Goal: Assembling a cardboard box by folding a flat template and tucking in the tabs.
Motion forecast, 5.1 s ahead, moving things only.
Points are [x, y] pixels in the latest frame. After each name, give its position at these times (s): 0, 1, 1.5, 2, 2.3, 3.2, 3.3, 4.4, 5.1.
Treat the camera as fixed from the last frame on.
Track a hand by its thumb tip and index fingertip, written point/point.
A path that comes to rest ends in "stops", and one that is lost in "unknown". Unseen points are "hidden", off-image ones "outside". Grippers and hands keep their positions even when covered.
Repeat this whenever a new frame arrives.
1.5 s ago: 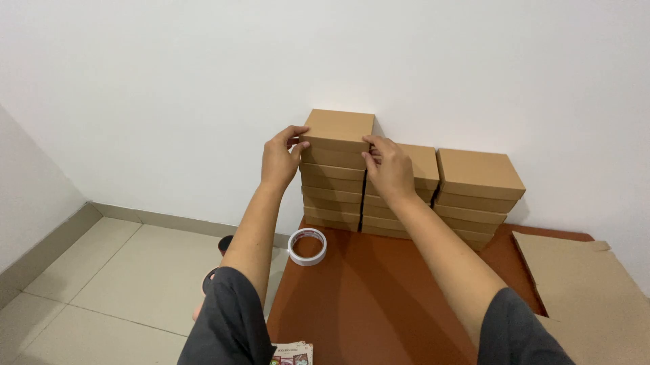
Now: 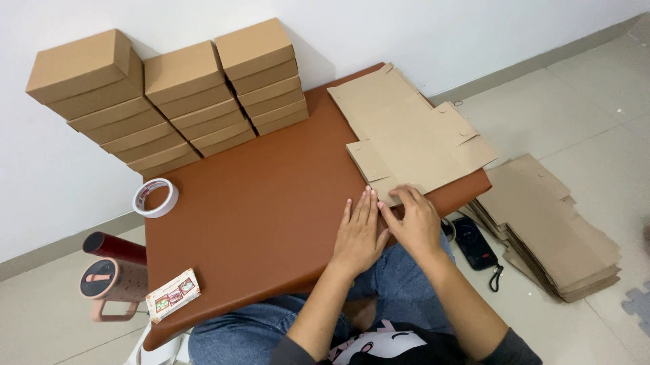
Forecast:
brown cardboard box template: [411, 137] [402, 114] [387, 151] [344, 205] [312, 203] [308, 201] [309, 201] [303, 219] [301, 206]
left hand: [390, 231]/[376, 195] [396, 231]/[389, 202] [397, 232]/[383, 201] [380, 310]/[378, 291] [281, 310]/[239, 305] [250, 270]/[247, 248] [247, 273]/[247, 247] [254, 317]/[268, 296] [248, 263]/[233, 238]
right hand: [381, 205]/[389, 195] [449, 164]/[438, 144] [414, 196]/[396, 191] [351, 275]/[333, 268] [316, 273]/[300, 271] [305, 278]/[301, 239] [276, 295]/[270, 255] [373, 253]/[351, 248] [336, 215]/[329, 193]

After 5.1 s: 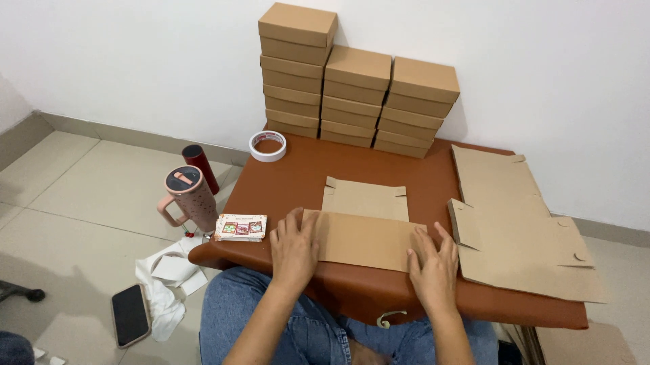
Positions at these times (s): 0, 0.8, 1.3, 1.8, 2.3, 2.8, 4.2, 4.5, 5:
brown cardboard box template: [366, 227] [361, 228] [382, 194] [371, 257] [364, 226] [371, 226] [373, 233] [362, 232] [356, 212]
left hand: [311, 242]/[315, 213] [329, 238]/[314, 192] [341, 193]/[332, 179] [322, 261]/[326, 253] [333, 229]/[324, 201] [327, 226]/[327, 218] [327, 206]/[327, 200] [333, 201]/[335, 195] [300, 182]/[296, 181]
right hand: [412, 251]/[417, 228] [387, 240]/[397, 212] [423, 204]/[432, 206] [402, 279]/[398, 260] [403, 241]/[400, 222] [346, 243]/[333, 229] [347, 220]/[335, 198] [419, 244]/[410, 217] [333, 264]/[329, 227]

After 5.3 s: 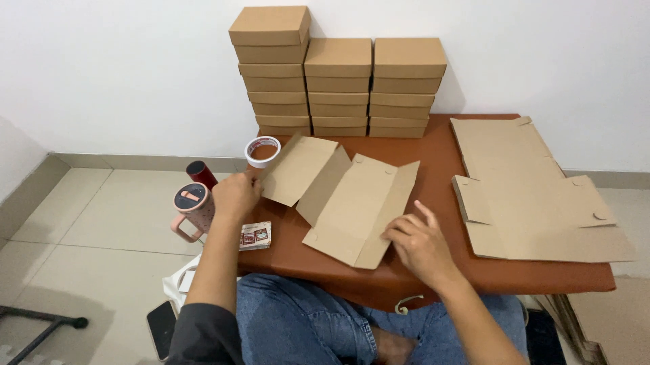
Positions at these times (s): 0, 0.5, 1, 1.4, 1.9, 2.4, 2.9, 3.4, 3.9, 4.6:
brown cardboard box template: [337, 198] [347, 200] [344, 197] [344, 195] [344, 193] [355, 187] [347, 188] [351, 189] [353, 184] [355, 183]
left hand: [257, 183]/[254, 183] [278, 205]/[270, 186] [398, 256]/[398, 230] [389, 269]/[390, 232] [350, 227]/[358, 225] [365, 212]/[359, 207] [316, 213]/[319, 210] [301, 233]/[305, 217] [306, 207]/[303, 200] [289, 200]/[284, 195]
right hand: [394, 239]/[388, 242] [413, 251]/[405, 239] [415, 235]/[412, 229] [405, 252]/[393, 235] [414, 237]/[413, 235] [399, 238]/[399, 223] [360, 231]/[352, 212] [344, 231]/[335, 219] [354, 215]/[342, 214] [285, 226]/[283, 216]

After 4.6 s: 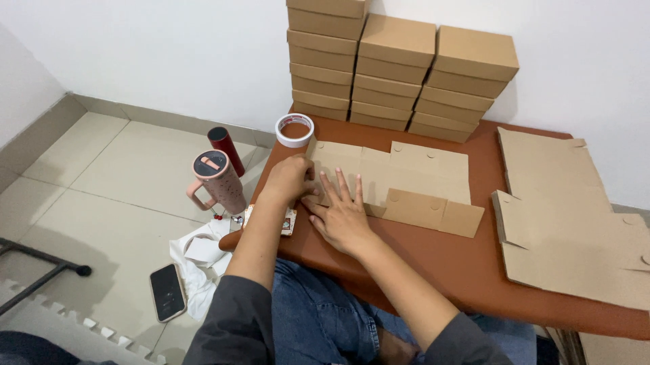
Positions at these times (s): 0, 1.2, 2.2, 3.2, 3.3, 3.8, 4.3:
brown cardboard box template: [388, 182] [392, 210] [386, 206] [381, 204] [382, 204] [380, 201] [377, 201]
left hand: [313, 188]/[309, 182] [398, 270]/[392, 232] [403, 271]/[393, 219] [406, 271]/[392, 219] [407, 271]/[392, 218] [407, 271]/[393, 217] [409, 266]/[395, 213]
right hand: [309, 216]/[307, 205] [447, 266]/[467, 259] [417, 262]/[465, 216] [421, 234]/[399, 220] [418, 223]/[397, 211] [402, 207]/[392, 179] [389, 173]/[377, 169]

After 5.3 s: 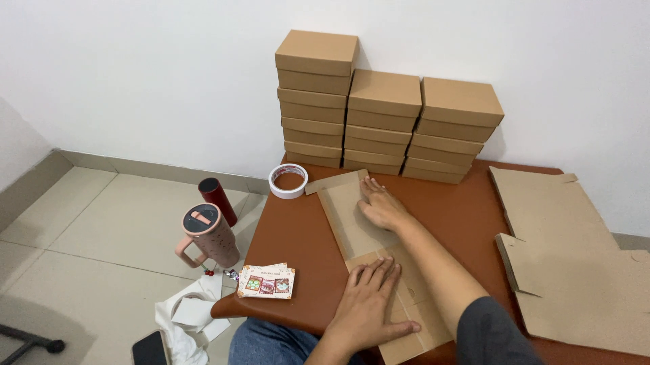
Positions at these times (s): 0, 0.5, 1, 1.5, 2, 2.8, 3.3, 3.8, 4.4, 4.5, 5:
brown cardboard box template: [378, 253] [381, 260] [386, 268] [400, 251] [400, 249] [392, 242] [393, 243] [391, 245] [388, 243] [390, 242] [410, 252]
left hand: [420, 327]/[399, 265] [418, 329]/[401, 269] [365, 284]/[390, 266] [411, 283]/[411, 280] [435, 296]/[438, 295] [446, 292]/[436, 303] [445, 292]/[434, 304] [443, 291]/[435, 300] [440, 293]/[448, 289] [441, 296]/[447, 293] [433, 310]/[433, 317]
right hand: [360, 199]/[362, 180] [427, 298]/[432, 256] [431, 352]/[443, 316] [507, 253]/[502, 231] [482, 306]/[479, 301] [455, 284]/[455, 285] [456, 284]/[456, 285] [454, 287]/[455, 285] [452, 295]/[450, 296] [457, 293]/[453, 297] [483, 310]/[486, 289]

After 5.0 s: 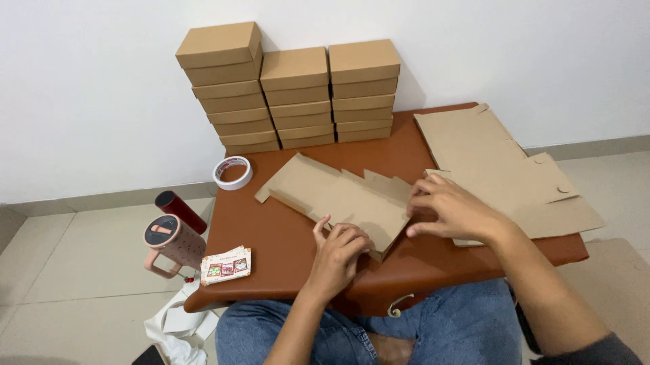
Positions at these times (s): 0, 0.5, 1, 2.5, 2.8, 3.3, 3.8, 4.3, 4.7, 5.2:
brown cardboard box template: [340, 203] [367, 209] [355, 203] [356, 198] [358, 195] [356, 193] [358, 192] [358, 192] [348, 197] [347, 202]
left hand: [368, 245]/[369, 251] [314, 247]/[326, 236] [337, 262]/[339, 260] [345, 260]/[341, 253] [339, 253]/[342, 255] [341, 254]/[337, 253] [343, 254]/[339, 252] [346, 252]/[341, 256] [322, 250]/[321, 254] [337, 237]/[342, 234]
right hand: [408, 233]/[411, 216] [358, 280]/[360, 272] [364, 260]/[363, 261] [354, 251]/[356, 254] [349, 239]/[340, 237] [345, 242]/[334, 242] [347, 241]/[341, 244] [348, 247]/[343, 252] [369, 236]/[355, 219] [382, 224]/[383, 223]

